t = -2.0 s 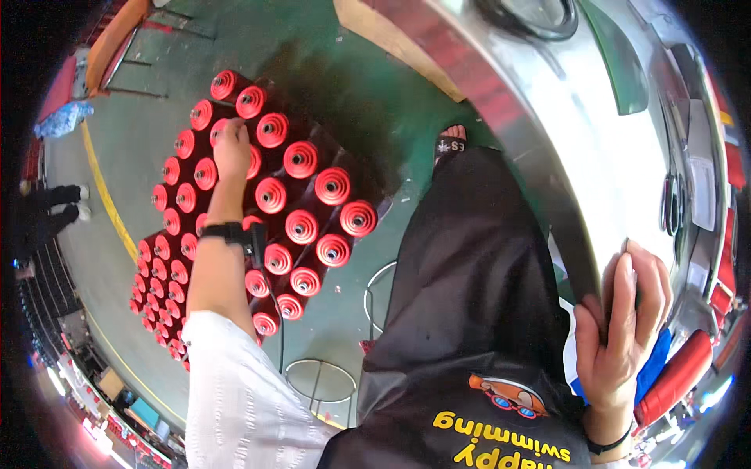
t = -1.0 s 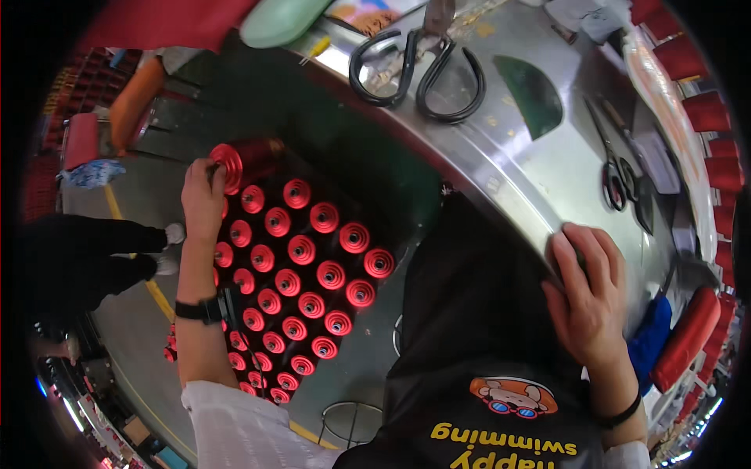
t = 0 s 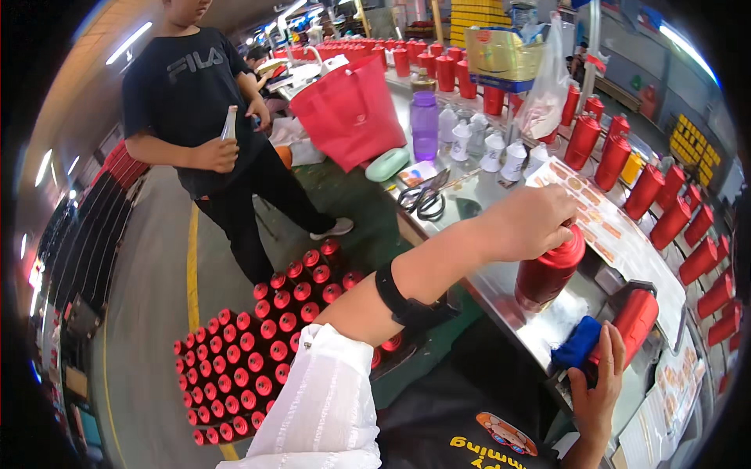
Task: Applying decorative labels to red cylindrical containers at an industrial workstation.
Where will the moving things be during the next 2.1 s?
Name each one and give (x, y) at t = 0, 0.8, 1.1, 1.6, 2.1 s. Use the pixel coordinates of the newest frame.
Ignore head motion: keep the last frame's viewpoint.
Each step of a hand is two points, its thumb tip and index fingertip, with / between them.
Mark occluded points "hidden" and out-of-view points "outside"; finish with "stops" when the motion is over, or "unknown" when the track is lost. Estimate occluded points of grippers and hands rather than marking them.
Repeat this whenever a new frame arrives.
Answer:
plain red bottle: (547, 267) (577, 266) (581, 257) (581, 259) (577, 264)
left hand: (567, 236)/(567, 223) (591, 268)/(594, 231) (586, 293)/(565, 222) (577, 294)/(559, 226) (560, 302)/(543, 249)
right hand: (575, 370)/(605, 328) (611, 372)/(630, 347) (619, 375)/(637, 352) (619, 375)/(635, 354) (619, 394)/(637, 378)

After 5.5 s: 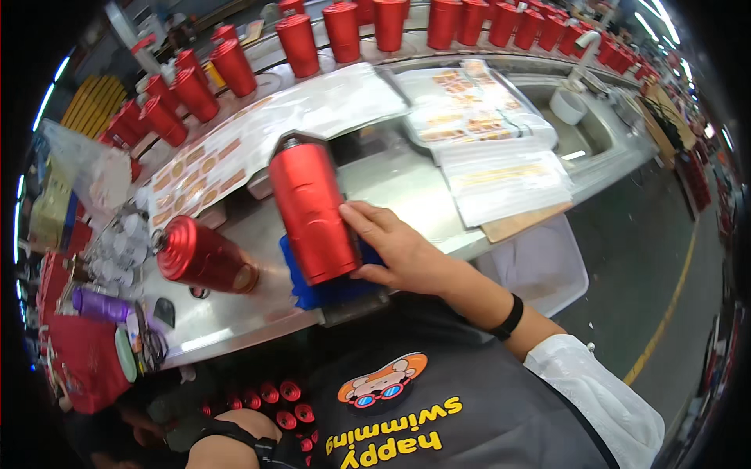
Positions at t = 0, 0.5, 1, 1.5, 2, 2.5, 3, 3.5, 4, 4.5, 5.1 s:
red embossed bottle: (313, 209) (318, 229) stops
gold Chinese character decal: hidden hidden hidden hidden hidden (451, 79) (443, 63) (393, 93) (388, 100) (347, 121) (348, 142)
small translucent gold decal: hidden hidden hidden hidden hidden hidden hidden hidden (405, 129) (427, 119) (422, 95)
right hand: (359, 272)/(345, 207) (462, 135)/(453, 115) (462, 77)/(452, 69) (455, 77)/(456, 70) (454, 78)/(455, 72) (447, 67)/(449, 64) (441, 50)/(443, 45) (403, 70)/(404, 63) (407, 145)/(402, 124) (427, 124)/(431, 124) (428, 103)/(425, 93)

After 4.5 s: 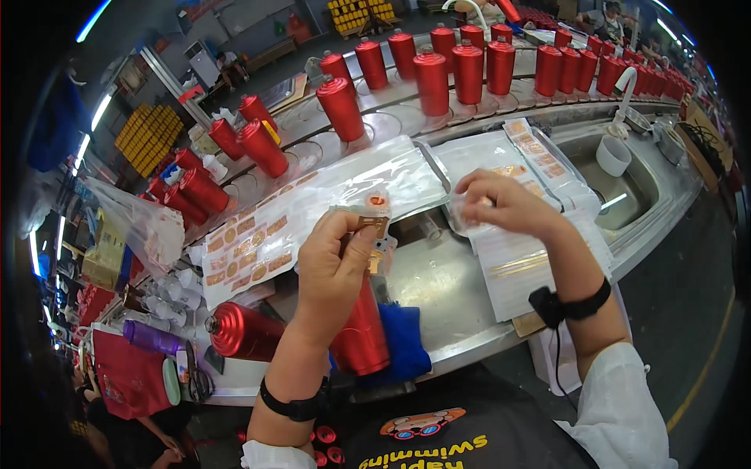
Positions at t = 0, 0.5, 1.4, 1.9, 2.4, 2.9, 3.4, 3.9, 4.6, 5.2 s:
red embossed bottle: (360, 328) (360, 328) (360, 328) (355, 311) stops
gold Chinese character decal: (377, 231) (379, 250) (433, 193) (469, 165) (349, 302) (350, 298) (344, 295) (343, 293) (345, 293) (349, 293)
small translucent gold decal: (465, 210) (460, 181) hidden hidden hidden hidden hidden hidden hidden hidden
left hand: (370, 233)/(368, 236) (370, 262)/(375, 237) (358, 304)/(338, 252) (387, 384)/(323, 313) (335, 311)/(317, 273) (345, 310)/(318, 274) (352, 316)/(319, 274) (341, 312)/(316, 273) (336, 305)/(316, 270) (339, 273)/(327, 251)
right hand: (464, 216)/(470, 213) (465, 192)/(465, 177) (435, 165)/(441, 168) (469, 161)/(475, 157) (353, 270)/(359, 260) (347, 268)/(354, 259) (341, 269)/(348, 257) (352, 259)/(357, 236) (362, 306)/(374, 255) (360, 302)/(377, 257)

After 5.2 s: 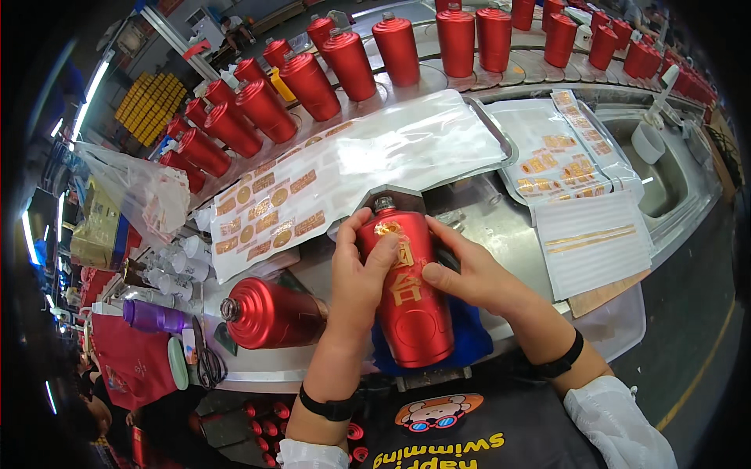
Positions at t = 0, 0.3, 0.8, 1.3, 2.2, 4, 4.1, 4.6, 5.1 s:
green plastic scraper: (445, 256) (446, 260) (447, 259) (446, 260) hidden (449, 230) (446, 226) (439, 222) (418, 194)
left hand: (392, 239)/(369, 212) (400, 274)/(355, 227) (411, 285)/(355, 226) (390, 278)/(352, 228) (381, 247)/(364, 218) (364, 232)/(372, 216) (364, 233)/(371, 216) (376, 232)/(376, 221) (380, 230)/(377, 224)

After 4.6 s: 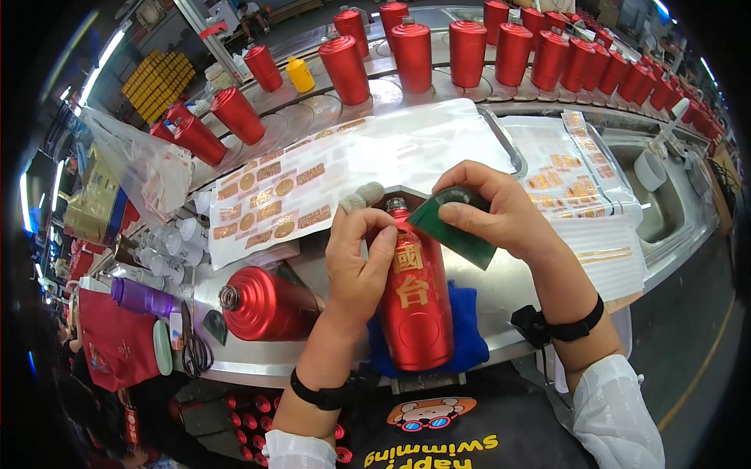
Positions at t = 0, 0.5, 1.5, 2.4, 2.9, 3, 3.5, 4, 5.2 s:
green plastic scraper: (452, 229) (434, 198) hidden (449, 244) (452, 255) (451, 255) (461, 257) (478, 271) (389, 208)
left hand: (386, 232)/(386, 221) (393, 230)/(391, 224) (400, 259)/(373, 223) (392, 261)/(369, 226) (396, 270)/(364, 228) (395, 273)/(359, 229) (449, 349)/(427, 262) (426, 316)/(412, 255) (408, 339)/(385, 284)
right hand: (442, 214)/(438, 197) (436, 227)/(423, 216) (410, 231)/(420, 222) (422, 258)/(432, 210) (432, 267)/(431, 224) (433, 272)/(433, 224) (452, 268)/(448, 225) (477, 266)/(480, 246) (392, 209)/(387, 189)

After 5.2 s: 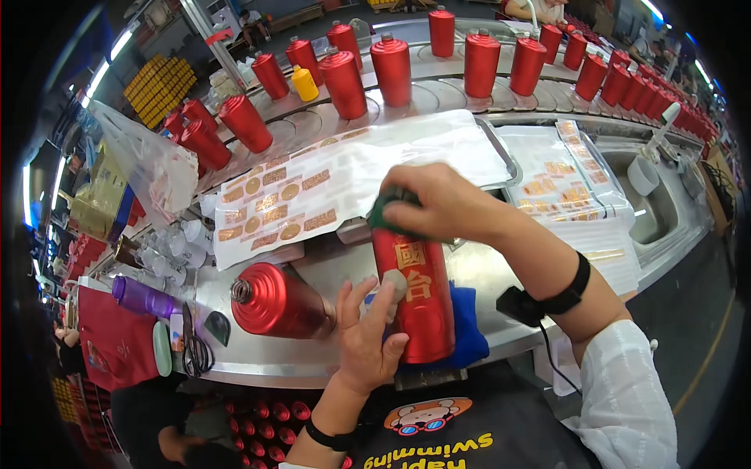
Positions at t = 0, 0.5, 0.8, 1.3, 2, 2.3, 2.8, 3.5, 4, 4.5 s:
red embossed bottle: (414, 286) (420, 291) (417, 286) (412, 283) (415, 284) (430, 286) stops
gold Chinese character decal: (412, 264) (418, 267) (414, 262) (410, 257) (427, 256) (447, 266) hidden hidden hidden hidden
green plastic scraper: (393, 211) (477, 251) (425, 240) (446, 330) hidden hidden hidden hidden hidden hidden
gold medallion and text decal: hidden hidden hidden hidden hidden (307, 151) (307, 151) (277, 160) (275, 159) (282, 155)
left hand: (412, 334)/(389, 283) (421, 259)/(400, 207) (420, 329)/(386, 267) (430, 354)/(383, 301) (437, 351)/(390, 292) (431, 364)/(401, 303) (426, 371)/(410, 309) (423, 369)/(409, 307) stops
right hand: (396, 211)/(391, 193) (470, 251)/(471, 233) (436, 253)/(433, 243) (441, 306)/(428, 294) (433, 140)/(398, 142) (352, 138)/(333, 154) (303, 170)/(308, 152) (300, 169)/(301, 156) (296, 158)/(299, 151) (286, 151)/(292, 142)

